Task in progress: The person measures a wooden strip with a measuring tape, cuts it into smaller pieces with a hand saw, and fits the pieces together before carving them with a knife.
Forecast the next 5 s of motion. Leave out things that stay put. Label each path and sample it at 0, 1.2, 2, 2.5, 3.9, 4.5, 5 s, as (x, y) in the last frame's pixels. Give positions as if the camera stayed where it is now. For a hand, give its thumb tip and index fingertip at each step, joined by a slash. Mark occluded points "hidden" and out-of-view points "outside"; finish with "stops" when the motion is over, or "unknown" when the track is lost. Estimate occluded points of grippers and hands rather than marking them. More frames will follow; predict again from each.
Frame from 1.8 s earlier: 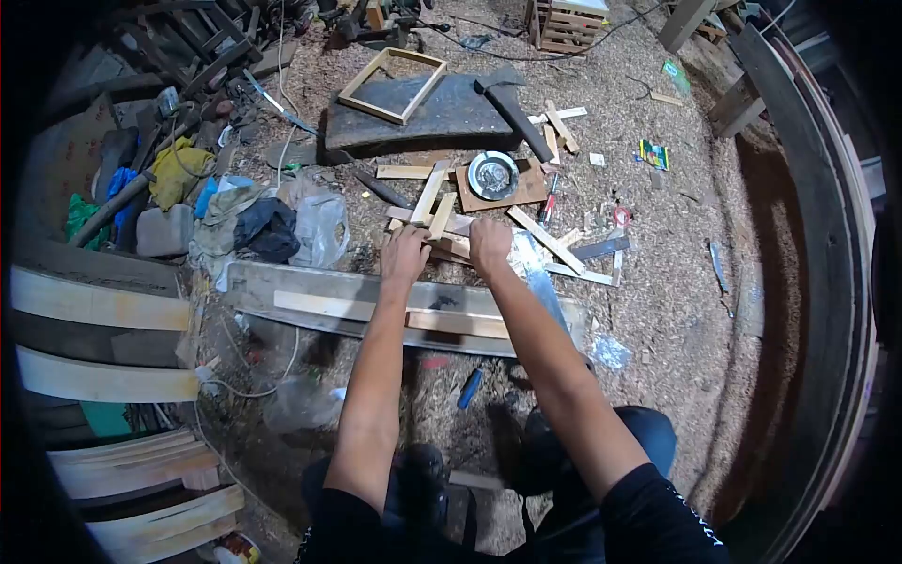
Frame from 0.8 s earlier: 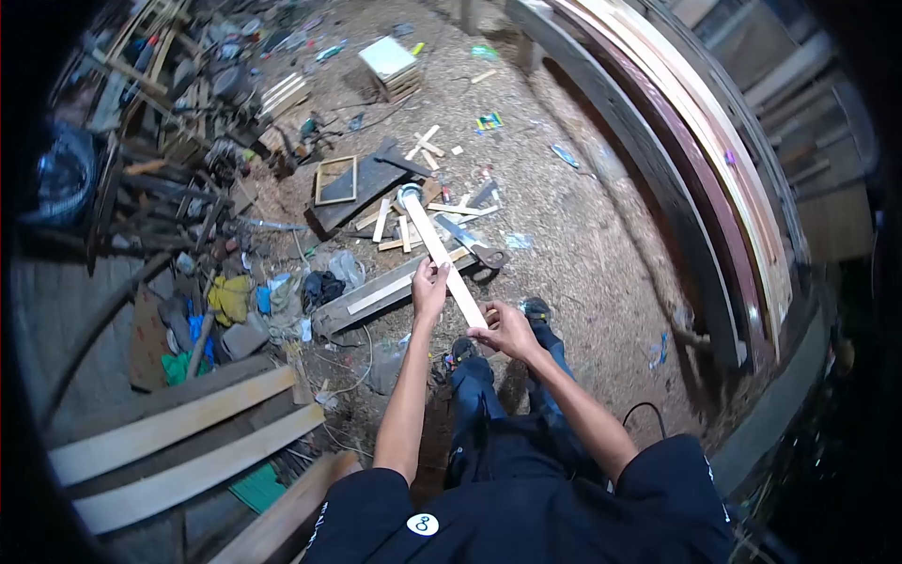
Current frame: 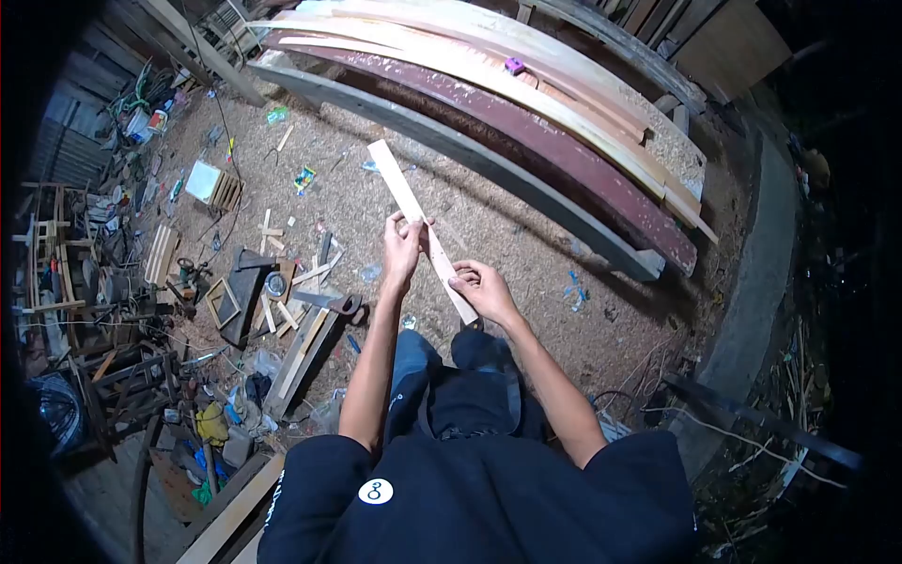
pale wooden strip: (423, 230) (493, 78) (455, 71) (407, 95) (372, 104) (337, 126) (335, 137)
pink and teal tape measure: (514, 66) (513, 60) (457, 41) (402, 48) (366, 82) (364, 126) (381, 132)
left hand: (415, 218)/(410, 214) (488, 59)/(490, 68) (448, 61)/(447, 69) (406, 83)/(402, 93) (360, 89)/(358, 100) (297, 120)/(301, 125) (287, 129)/(295, 126)
right hand: (450, 281)/(452, 268) (514, 61)/(509, 52) (445, 30)/(452, 19) (387, 41)/(384, 26) (360, 78)/(332, 51) (363, 120)/(326, 105) (379, 122)/(350, 116)

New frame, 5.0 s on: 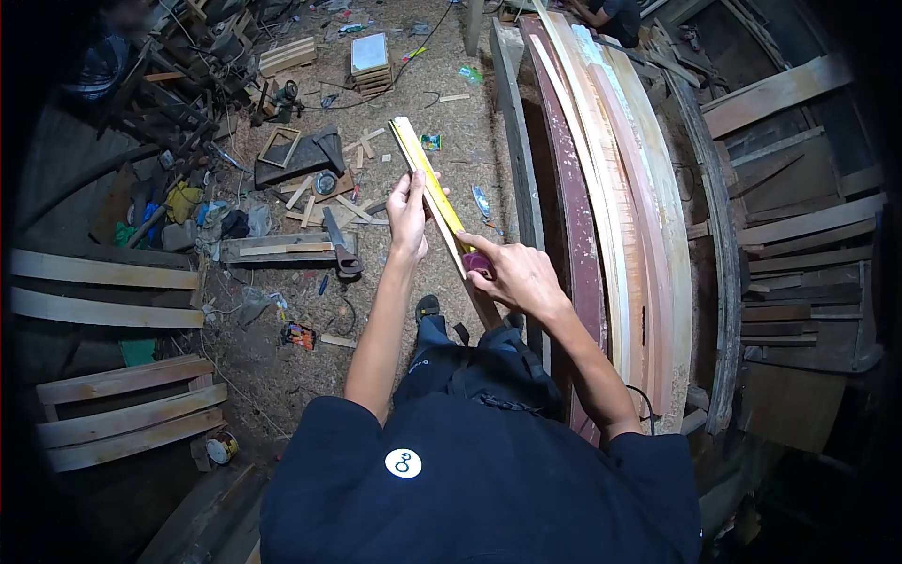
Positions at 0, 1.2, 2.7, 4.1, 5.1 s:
pale wooden strip: (444, 226) (437, 211) (430, 193) stops
pink and teal tape measure: (476, 265) (489, 290) (521, 311) (538, 312) (533, 317)
left hand: (419, 173)/(431, 172) (401, 159)/(413, 162) (384, 145)/(394, 147) (366, 158)/(383, 159) (377, 153)/(391, 153)
right hand: (477, 274)/(467, 237) (489, 308)/(483, 261) (514, 325)/(518, 293) (534, 328)/(538, 294) (526, 315)/(529, 305)

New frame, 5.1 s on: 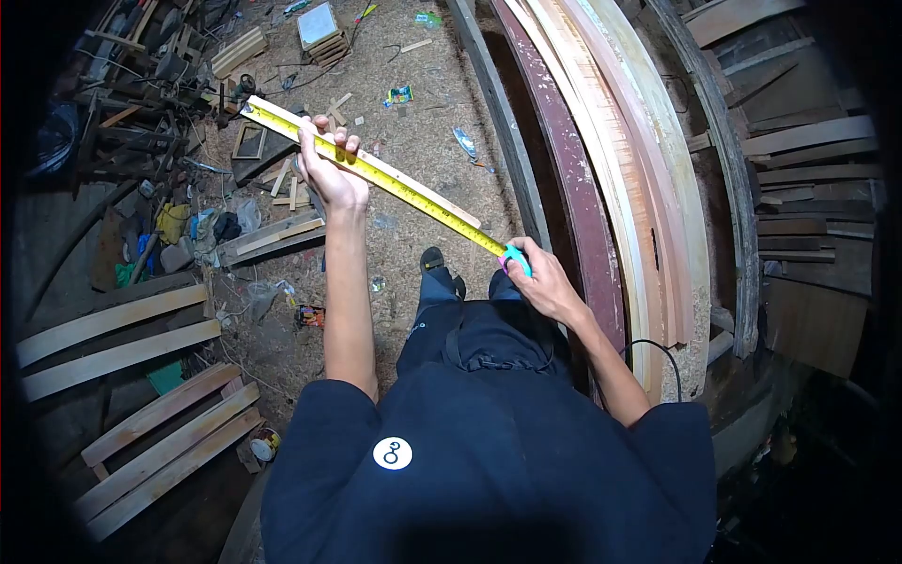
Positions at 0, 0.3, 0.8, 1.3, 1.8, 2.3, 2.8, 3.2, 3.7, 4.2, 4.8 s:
pale wooden strip: (369, 158) (373, 156) (375, 154) (378, 158) (382, 163) (378, 163) (382, 160) (386, 156) (386, 155) (388, 154) (439, 156)
pink and teal tape measure: (517, 262) (520, 260) (520, 263) (517, 265) (520, 272) (524, 274) (523, 274) (526, 273) (527, 270) (526, 270) (560, 262)
left hand: (299, 127)/(316, 122) (299, 125)/(315, 120) (310, 119)/(327, 112) (312, 124)/(327, 119) (311, 127)/(325, 122) (307, 126)/(319, 120) (313, 123)/(326, 116) (315, 119)/(329, 111) (316, 116)/(330, 112) (322, 116)/(336, 109) (388, 112)/(406, 113)
right hand: (508, 262)/(511, 250) (512, 260)/(516, 248) (513, 261)/(516, 248) (505, 264)/(510, 252) (509, 272)/(515, 257) (516, 275)/(520, 260) (515, 273)/(519, 259) (520, 275)/(521, 258) (519, 271)/(523, 257) (515, 268)/(524, 258) (551, 256)/(561, 249)

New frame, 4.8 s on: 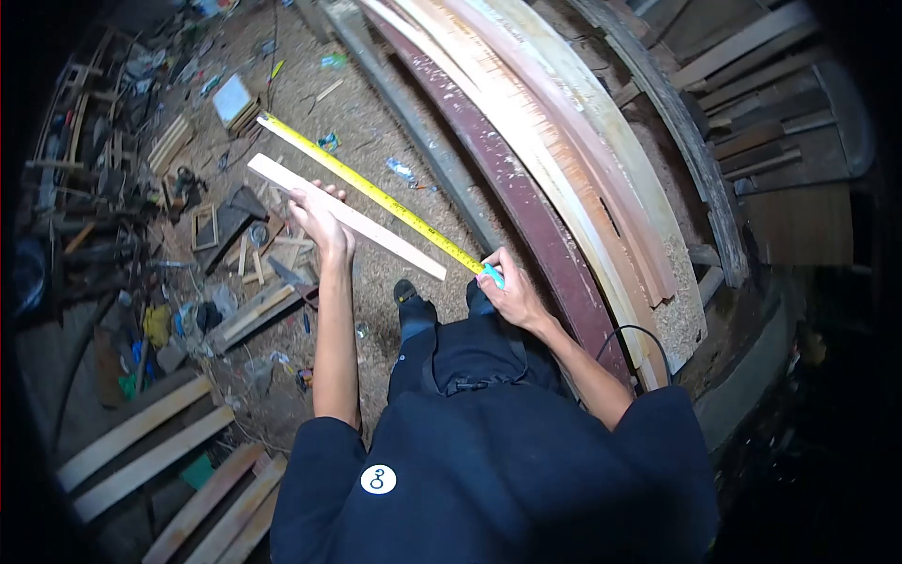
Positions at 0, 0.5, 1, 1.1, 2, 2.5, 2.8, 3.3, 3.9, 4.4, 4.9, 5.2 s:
pale wooden strip: (348, 216) (508, 187) (551, 169) (546, 171) hidden hidden hidden hidden hidden hidden hidden hidden
pink and teal tape measure: (492, 278) (576, 236) (603, 223) (597, 225) (365, 273) (311, 272) (311, 272) (275, 299) (252, 310) (242, 269) (256, 267) (252, 289)
left hand: (288, 194)/(306, 185) (492, 151)/(502, 164) (540, 146)/(526, 142) (532, 148)/(522, 146) (265, 286)/(270, 285) (221, 314)/(236, 310) (226, 326)/(242, 325) (220, 361)/(230, 358) (212, 367)/(218, 364) (194, 297)/(202, 296) (216, 267)/(221, 268) (225, 282)/(230, 285)
right hand: (480, 276)/(490, 265) (570, 231)/(577, 229) (598, 219)/(603, 219) (591, 220)/(595, 219) (358, 278)/(364, 266) (306, 279)/(310, 265) (306, 279)/(310, 267) (272, 308)/(276, 292) (248, 317)/(251, 303) (237, 275)/(243, 269) (250, 268)/(257, 267) (247, 289)/(255, 288)

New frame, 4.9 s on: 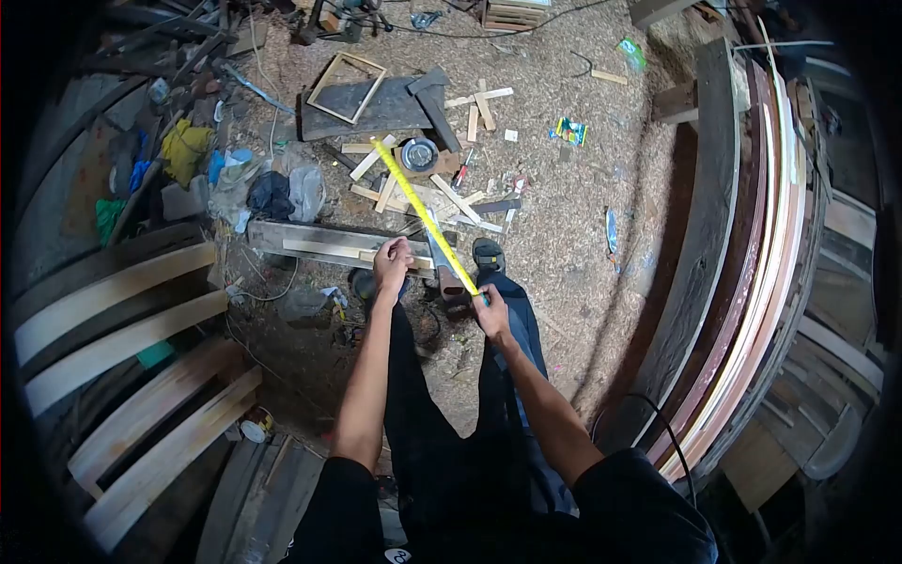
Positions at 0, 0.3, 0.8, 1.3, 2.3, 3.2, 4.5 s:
pink and teal tape measure: (483, 299) (437, 300) (402, 279) (472, 220) (470, 216) (444, 394) (405, 437)
pale wooden strip: (457, 209) (457, 209) (457, 209) (457, 209) (435, 172) (381, 185) (303, 223)
left hand: (404, 239)/(405, 238) (383, 245)/(382, 245) (369, 237)/(368, 234) (436, 196)/(434, 192) (429, 178)/(425, 171) (361, 222)/(372, 193) (214, 243)/(243, 206)
right hand: (473, 295)/(479, 295) (428, 295)/(437, 295) (398, 275)/(401, 276) (473, 213)/(473, 214) (474, 208)/(473, 207) (453, 383)/(446, 382) (402, 440)/(406, 426)

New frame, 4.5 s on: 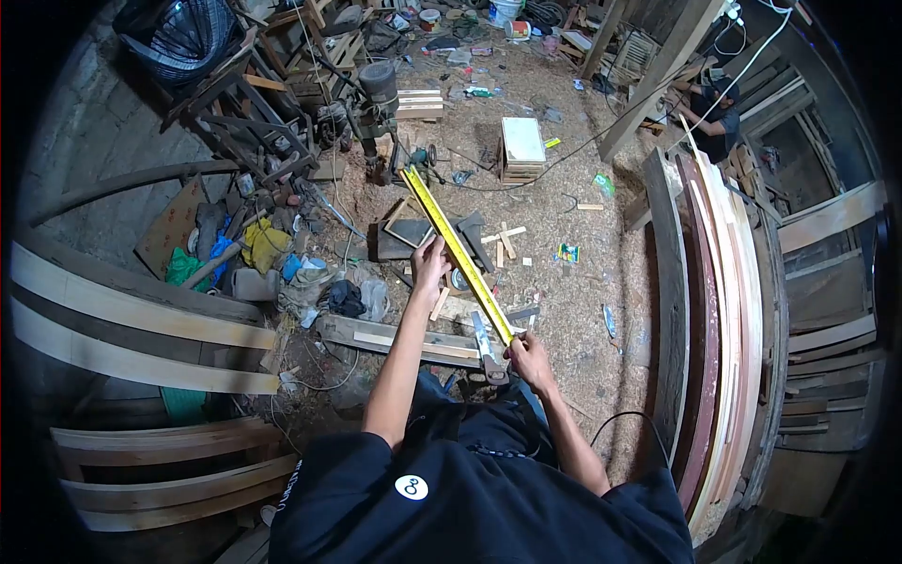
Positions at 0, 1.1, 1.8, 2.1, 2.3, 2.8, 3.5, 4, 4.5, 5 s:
pink and teal tape measure: (514, 347) (530, 352) (535, 356) (530, 359) (529, 358) (523, 354) (526, 352) (529, 349) (598, 360) (637, 384)
pale wooden strip: (458, 254) (462, 237) (470, 241) (470, 241) (470, 241) (473, 235) (482, 236) (483, 237) (521, 258) (562, 279)
left hand: (440, 236)/(437, 236) (450, 218)/(453, 218) (463, 226)/(463, 224) (464, 225)/(464, 226) (466, 225)/(468, 228) (472, 250)/(469, 242) (481, 246)/(480, 241) (487, 243)/(490, 243) (556, 254)/(554, 254) (604, 279)/(601, 281)
right hand: (515, 341)/(513, 346) (524, 349)/(535, 342) (529, 353)/(535, 338) (523, 355)/(520, 350) (524, 355)/(518, 352) (522, 349)/(514, 349) (523, 345)/(517, 344) (527, 342)/(529, 335) (595, 356)/(605, 352) (636, 378)/(642, 382)

